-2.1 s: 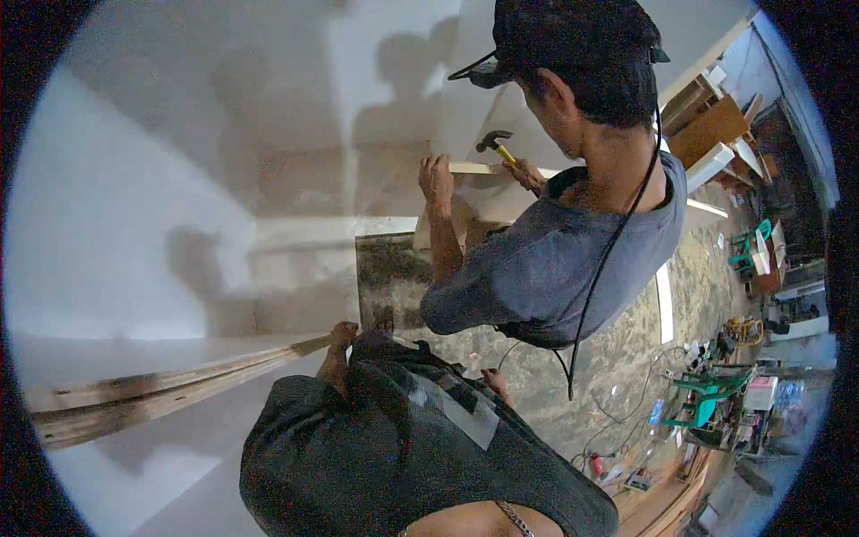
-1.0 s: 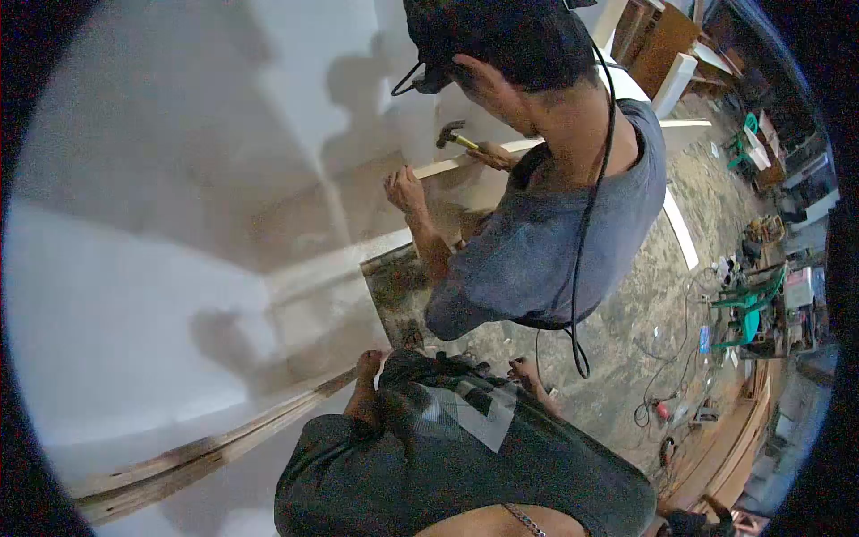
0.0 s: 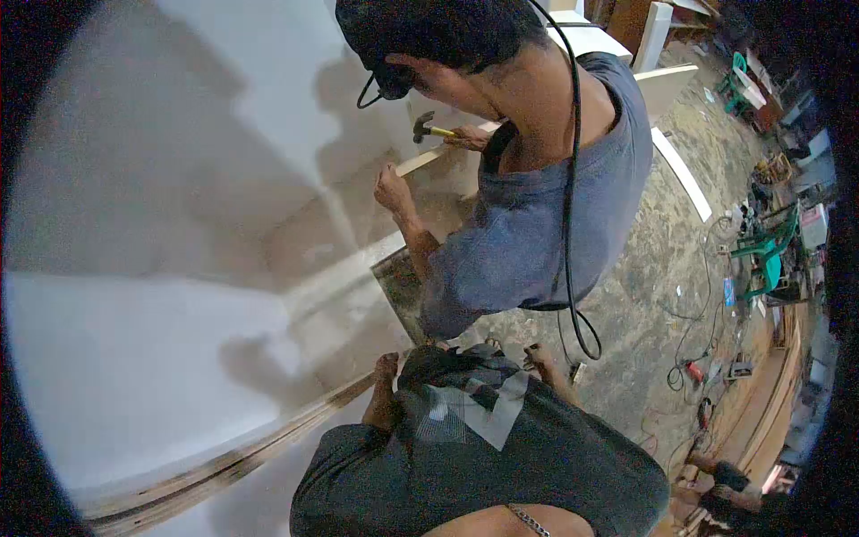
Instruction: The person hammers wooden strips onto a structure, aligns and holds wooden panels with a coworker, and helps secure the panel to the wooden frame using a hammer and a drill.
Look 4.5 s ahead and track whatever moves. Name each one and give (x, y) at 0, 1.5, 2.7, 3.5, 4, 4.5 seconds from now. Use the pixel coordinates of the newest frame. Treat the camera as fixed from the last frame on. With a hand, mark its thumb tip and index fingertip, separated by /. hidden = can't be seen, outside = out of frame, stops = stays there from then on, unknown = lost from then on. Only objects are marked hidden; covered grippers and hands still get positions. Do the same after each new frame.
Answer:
left hand: (393, 350)/(390, 349) (398, 352)/(394, 349) (407, 342)/(405, 344) stops
right hand: (524, 343)/(528, 345) (527, 343)/(529, 346) (528, 329)/(533, 328) (526, 331)/(529, 335) (527, 332)/(530, 333) (537, 327)/(537, 329)

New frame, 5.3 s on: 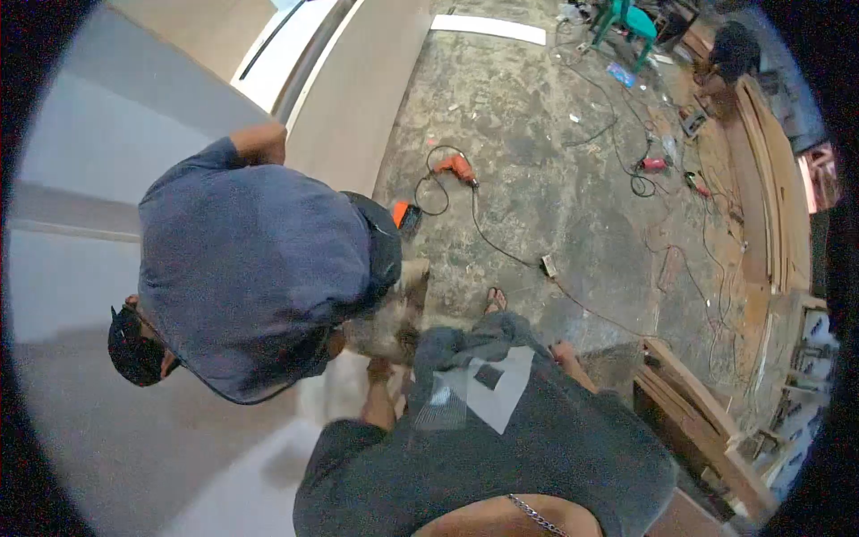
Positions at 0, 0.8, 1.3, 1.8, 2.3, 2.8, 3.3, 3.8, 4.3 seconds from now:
large plywood panel with wooden edge strip: (360, 101) (360, 101) (360, 101) (360, 101) (361, 95) (377, 82) (373, 60) (376, 62) (365, 94)
left hand: (391, 356)/(395, 365) (467, 207)/(461, 214) (354, 83)/(366, 87) (308, 117)/(317, 121) (297, 112)/(303, 117) (309, 122)/(306, 134) (309, 50)/(301, 60) (334, 55)/(316, 61) (332, 58)/(314, 65)
right hand: (547, 341)/(554, 344) (594, 203)/(592, 209) (558, 87)/(558, 92) (481, 26)/(484, 28) outside (353, 11)/(354, 11) (350, 2)/outside outside outside

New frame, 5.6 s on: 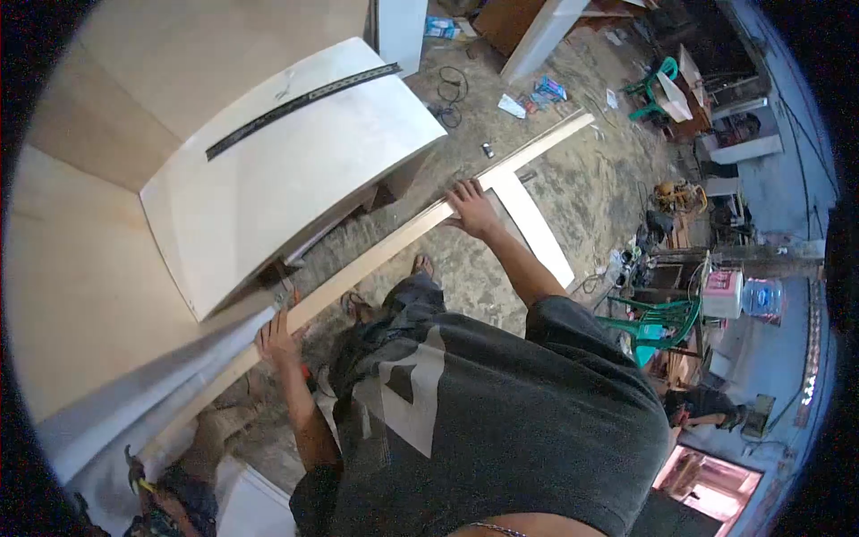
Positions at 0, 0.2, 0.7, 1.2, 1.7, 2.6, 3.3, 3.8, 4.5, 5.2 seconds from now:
large plywood panel with wooden edge strip: (383, 251) (375, 253) (377, 247) (416, 221) (479, 173) (505, 158) (506, 153) (505, 160) (459, 198) (462, 203)
left hand: (309, 321)/(283, 303) (306, 318)/(277, 307) (305, 315)/(278, 304) (414, 252)/(387, 216) (499, 163)/(475, 156) (558, 143)/(544, 130) (545, 155)/(536, 140) (548, 152)/(537, 139) (542, 155)/(526, 142) (547, 151)/(535, 140)
right hand: (443, 218)/(448, 187) (441, 215)/(445, 184) (439, 214)/(445, 183) (462, 203)/(465, 166) (585, 124)/(594, 122) (576, 115)/(574, 115) (581, 125)/(571, 122) (578, 126)/(569, 125) stops

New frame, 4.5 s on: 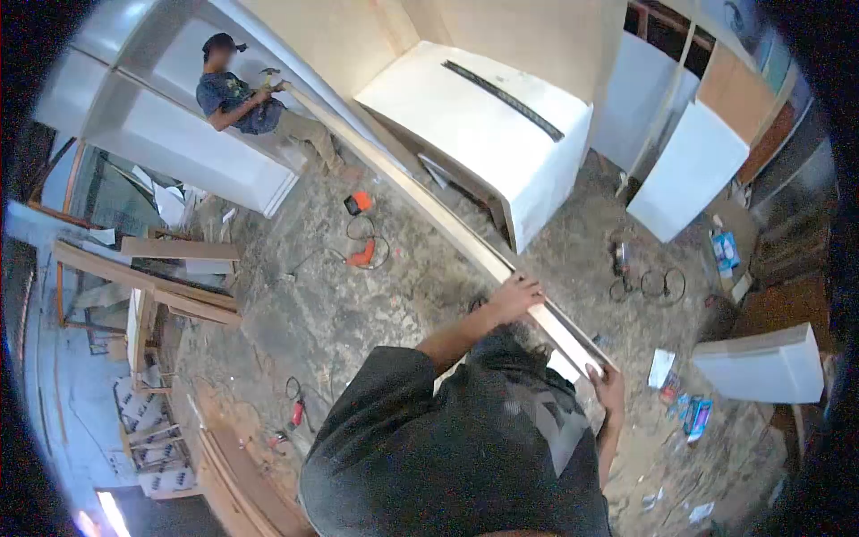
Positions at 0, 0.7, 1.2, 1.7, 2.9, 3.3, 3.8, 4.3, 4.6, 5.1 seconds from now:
large plywood panel with wooden edge strip: (450, 226) (445, 230) (448, 247) (445, 238) (450, 234) (450, 237) (483, 242) (496, 257) (500, 263) (502, 263)
left hand: (531, 321)/(540, 295) (534, 322)/(540, 298) (540, 324)/(546, 295) (548, 321)/(551, 290) (549, 317)/(553, 288) (550, 316)/(552, 288) (550, 322)/(553, 297) (554, 339)/(565, 314) (561, 343)/(566, 321) (562, 343)/(567, 321)
right hand: (587, 365)/(596, 367) (588, 364)/(597, 368) (584, 368)/(603, 355) (594, 363)/(609, 347) (595, 362)/(610, 346) (594, 364)/(610, 349) (589, 364)/(607, 350) (583, 367)/(600, 360) stops

